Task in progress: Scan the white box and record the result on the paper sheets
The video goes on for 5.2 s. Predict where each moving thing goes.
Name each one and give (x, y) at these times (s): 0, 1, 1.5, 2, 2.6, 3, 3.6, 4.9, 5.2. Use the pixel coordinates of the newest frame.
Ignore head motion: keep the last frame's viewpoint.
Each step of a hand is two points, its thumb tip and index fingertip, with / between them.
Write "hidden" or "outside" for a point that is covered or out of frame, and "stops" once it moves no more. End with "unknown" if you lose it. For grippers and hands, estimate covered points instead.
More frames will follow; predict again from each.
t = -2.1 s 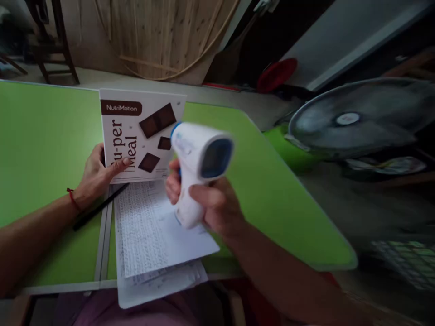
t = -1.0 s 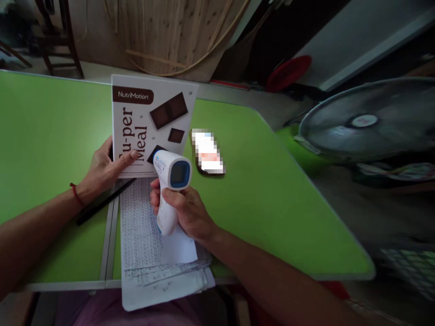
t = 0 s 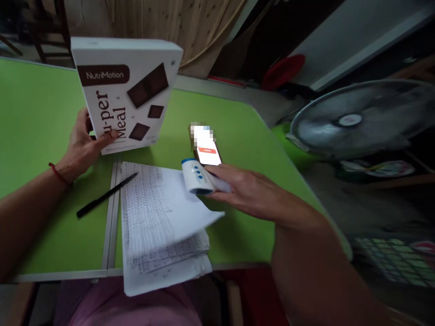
white NutriMotion meal box: (127, 101) (137, 98) (121, 102) (124, 103) stops
white and blue handheld scanner: (205, 180) (226, 180) stops
black pen: (107, 195) (206, 166) (219, 177) (218, 177) (210, 181) stops
left hand: (122, 135)/(110, 115) (127, 133)/(117, 113) (112, 142)/(114, 130) (106, 151)/(111, 136) (107, 152)/(110, 137) unknown
right hand: (205, 193)/(198, 179) (161, 165)/(165, 167) (179, 172)/(181, 172) (173, 175)/(175, 177) (169, 177)/(170, 180) (171, 177)/(169, 181) stops

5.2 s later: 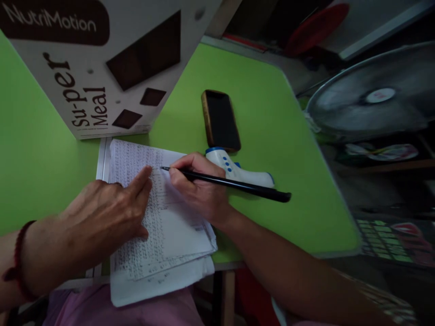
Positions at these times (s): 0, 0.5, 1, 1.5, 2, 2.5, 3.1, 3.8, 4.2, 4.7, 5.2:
white NutriMotion meal box: (109, 68) (109, 68) (109, 68) (109, 68) (109, 68) (109, 68) (109, 68) (109, 68) (109, 68) (105, 63) (144, 99)
white and blue handheld scanner: (235, 172) (235, 172) (235, 172) (235, 172) (235, 172) (235, 172) (235, 172) (235, 172) (235, 172) (219, 167) (198, 184)
black pen: (226, 182) (231, 180) (231, 179) (230, 180) (232, 181) (228, 180) (227, 181) (183, 199) (163, 215) stops
left hand: (138, 225)/(147, 188) (137, 224)/(146, 189) (136, 223)/(145, 189) (138, 224)/(143, 190) (138, 226)/(143, 192) (138, 225)/(144, 190) (137, 225)/(145, 191) (153, 200)/(144, 176) unknown
right hand: (173, 169)/(172, 174) (177, 168)/(176, 175) (177, 168)/(175, 175) (176, 168)/(175, 175) (178, 168)/(177, 175) (174, 168)/(173, 175) (175, 169)/(173, 174) (182, 173)/(161, 165) (228, 173)/(212, 153) (220, 177)/(215, 165) (176, 197)/(166, 176)

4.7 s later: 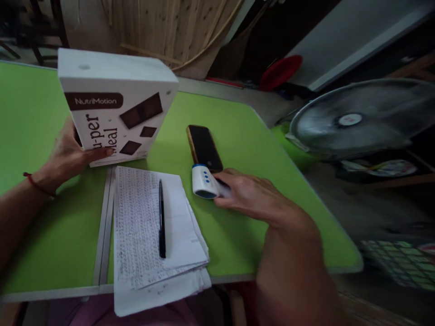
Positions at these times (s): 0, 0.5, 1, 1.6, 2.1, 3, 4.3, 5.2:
white NutriMotion meal box: (118, 112) (146, 134) (149, 131) (148, 130) (148, 130) (99, 107) (103, 113) (103, 113)
white and blue handheld scanner: (212, 185) (185, 192) (172, 198) (170, 198) (170, 198) (199, 176) (209, 178) (209, 178)
black pen: (162, 219) (162, 219) (162, 219) (162, 219) (162, 219) (162, 219) (198, 216) (216, 198)
left hand: (116, 146)/(107, 122) (134, 162)/(123, 146) (140, 163)/(133, 151) (139, 165)/(132, 150) (140, 167)/(133, 148) (103, 143)/(96, 120) (158, 199)/(157, 196) (155, 251)/(155, 217)
right hand: (215, 194)/(209, 183) (171, 204)/(163, 189) (159, 210)/(159, 205) (155, 209)/(162, 208) (154, 208)/(163, 211) (196, 190)/(194, 174) (182, 195)/(176, 197) (179, 190)/(181, 195)

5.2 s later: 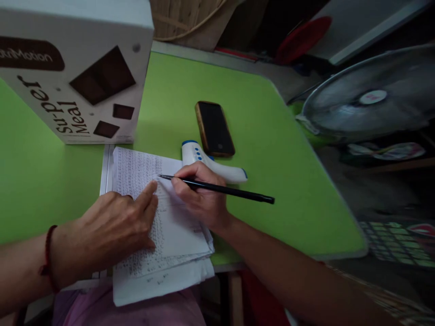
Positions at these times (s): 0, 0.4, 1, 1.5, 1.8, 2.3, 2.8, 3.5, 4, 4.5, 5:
black pen: (217, 187) (213, 188) (217, 186) (214, 187) (214, 187) (215, 187) (217, 187) (220, 186) (220, 186) (218, 186) (168, 201)
left hand: (148, 241)/(149, 206) (150, 241)/(148, 206) (149, 243)/(146, 209) (147, 242)/(148, 208) (147, 240)/(148, 206) (147, 238)/(148, 206) (147, 238)/(148, 205) (145, 237)/(147, 206) (146, 239)/(146, 205) (147, 239)/(148, 204) (146, 186)/(135, 155)
right hand: (175, 177)/(176, 184) (173, 178)/(174, 185) (175, 177)/(177, 183) (173, 177)/(175, 183) (173, 177)/(176, 183) (174, 178)/(177, 184) (176, 177)/(178, 183) (179, 176)/(182, 184) (179, 175)/(181, 183) (179, 176)/(180, 183) (173, 183)/(157, 180)

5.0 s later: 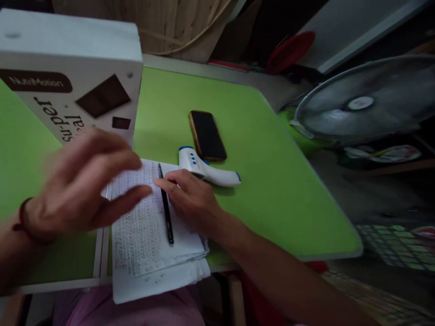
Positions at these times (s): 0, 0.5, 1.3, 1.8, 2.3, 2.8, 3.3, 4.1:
white NutriMotion meal box: (75, 92) (72, 91) (94, 96) (121, 123) stops
white and blue handheld scanner: (205, 169) (193, 166) (200, 160) (165, 195) (155, 196) (155, 196) (154, 197) (199, 164)
left hand: (142, 187)/(133, 160) (54, 83)/(42, 49) (101, 134)/(99, 113) (117, 150)/(116, 144) (117, 158)/(127, 145) (121, 163)/(131, 138) (120, 167)/(131, 145) (117, 168)/(129, 136)
right hand: (169, 186)/(155, 184) (202, 175)/(191, 146) (187, 182)/(197, 165) (156, 227)/(154, 208) (148, 227)/(147, 210) (149, 226)/(145, 208) (149, 227)/(144, 208) (199, 182)/(194, 164)

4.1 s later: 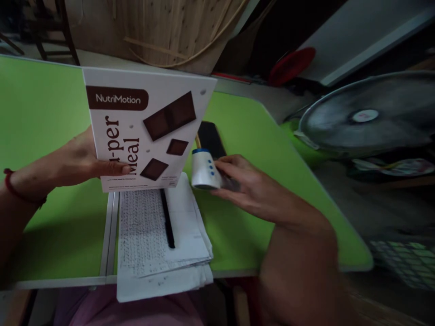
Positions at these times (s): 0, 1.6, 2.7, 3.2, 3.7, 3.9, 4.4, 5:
white NutriMotion meal box: (144, 131) (106, 109) stops
black pen: (167, 215) (229, 229) (229, 200) (223, 200) (224, 201) (226, 200) stops
left hand: (134, 173)/(145, 143) (158, 190)/(156, 177) (161, 242)/(158, 218) (162, 242)/(160, 216) stops
right hand: (210, 190)/(204, 171) (190, 197)/(189, 202) (187, 191)/(188, 197) (183, 190)/(184, 196) (184, 191)/(184, 196) stops

